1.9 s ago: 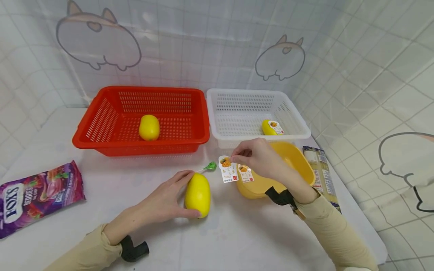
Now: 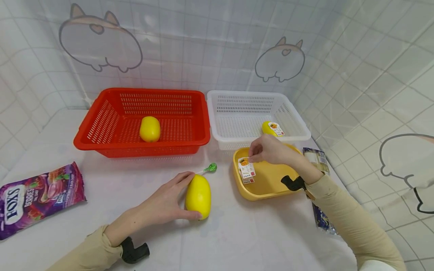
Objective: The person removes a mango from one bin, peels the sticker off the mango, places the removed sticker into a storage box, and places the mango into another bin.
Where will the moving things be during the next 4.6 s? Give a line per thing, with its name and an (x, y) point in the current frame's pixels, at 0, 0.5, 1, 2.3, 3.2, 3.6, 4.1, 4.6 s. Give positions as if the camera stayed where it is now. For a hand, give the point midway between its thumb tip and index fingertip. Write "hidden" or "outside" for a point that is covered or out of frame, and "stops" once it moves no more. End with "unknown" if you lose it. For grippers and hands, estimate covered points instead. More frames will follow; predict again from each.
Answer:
white mango label sticker: (246, 168) (254, 169) (260, 172) stops
right hand: (244, 160) (251, 162) (258, 165) (259, 166) (259, 171) (259, 173) (260, 173) (260, 169)

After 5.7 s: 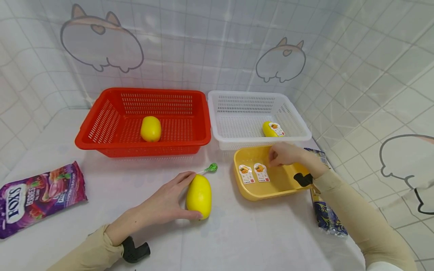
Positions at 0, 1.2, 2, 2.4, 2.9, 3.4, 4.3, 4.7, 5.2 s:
right hand: (265, 166) (244, 166) (207, 182) (198, 187) (194, 188) (193, 189) stops

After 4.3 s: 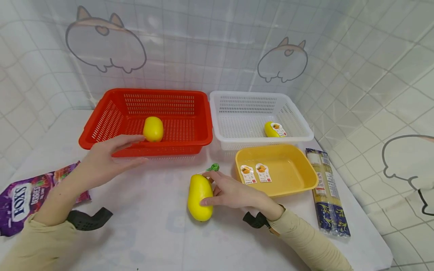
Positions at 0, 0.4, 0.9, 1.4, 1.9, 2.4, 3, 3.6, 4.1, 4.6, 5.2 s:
yellow mango: (200, 198) (200, 198) (200, 198) (200, 199) (199, 200) (199, 201) (197, 197) (194, 194) (194, 192) (193, 183) (187, 168)
left hand: (137, 150) (105, 133) (87, 130) stops
right hand: (194, 190) (194, 191) (194, 191) (193, 193) (192, 195) (191, 195) (191, 191) (188, 185) (187, 182) (186, 174) (182, 160)

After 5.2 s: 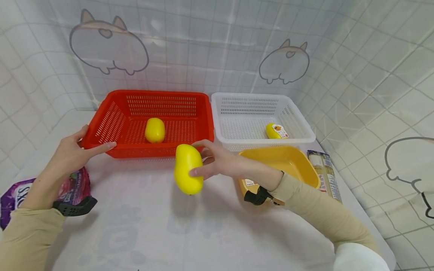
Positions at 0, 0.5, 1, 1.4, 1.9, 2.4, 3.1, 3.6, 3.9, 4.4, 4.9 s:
yellow mango: (189, 169) (186, 162) (178, 151) (174, 142) (173, 131) (172, 121) (171, 114) (169, 110) (168, 110) (168, 110) (173, 116)
right hand: (184, 161) (180, 153) (174, 141) (169, 133) (167, 121) (166, 114) (164, 108) (160, 106) (159, 105) (161, 104) (168, 110)

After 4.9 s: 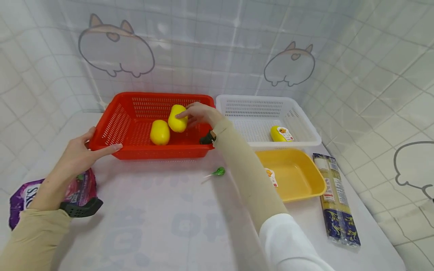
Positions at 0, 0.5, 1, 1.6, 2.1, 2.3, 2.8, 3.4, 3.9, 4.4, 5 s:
yellow mango: (178, 118) (178, 123) (178, 130) (176, 132) stops
right hand: (173, 112) (173, 117) (171, 124) (169, 125) (169, 125) (169, 126) (168, 127) (169, 126) (170, 120) (169, 114) (173, 112)

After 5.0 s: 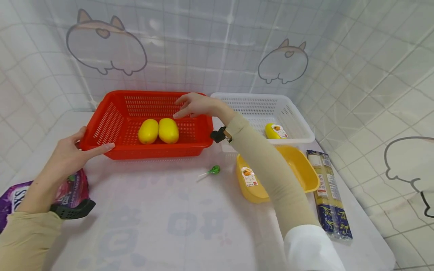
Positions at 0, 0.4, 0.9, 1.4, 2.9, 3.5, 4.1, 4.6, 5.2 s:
right hand: (167, 110) (174, 111) (188, 113) (206, 115) (249, 116) (263, 119) (265, 127) (267, 129) (268, 131)

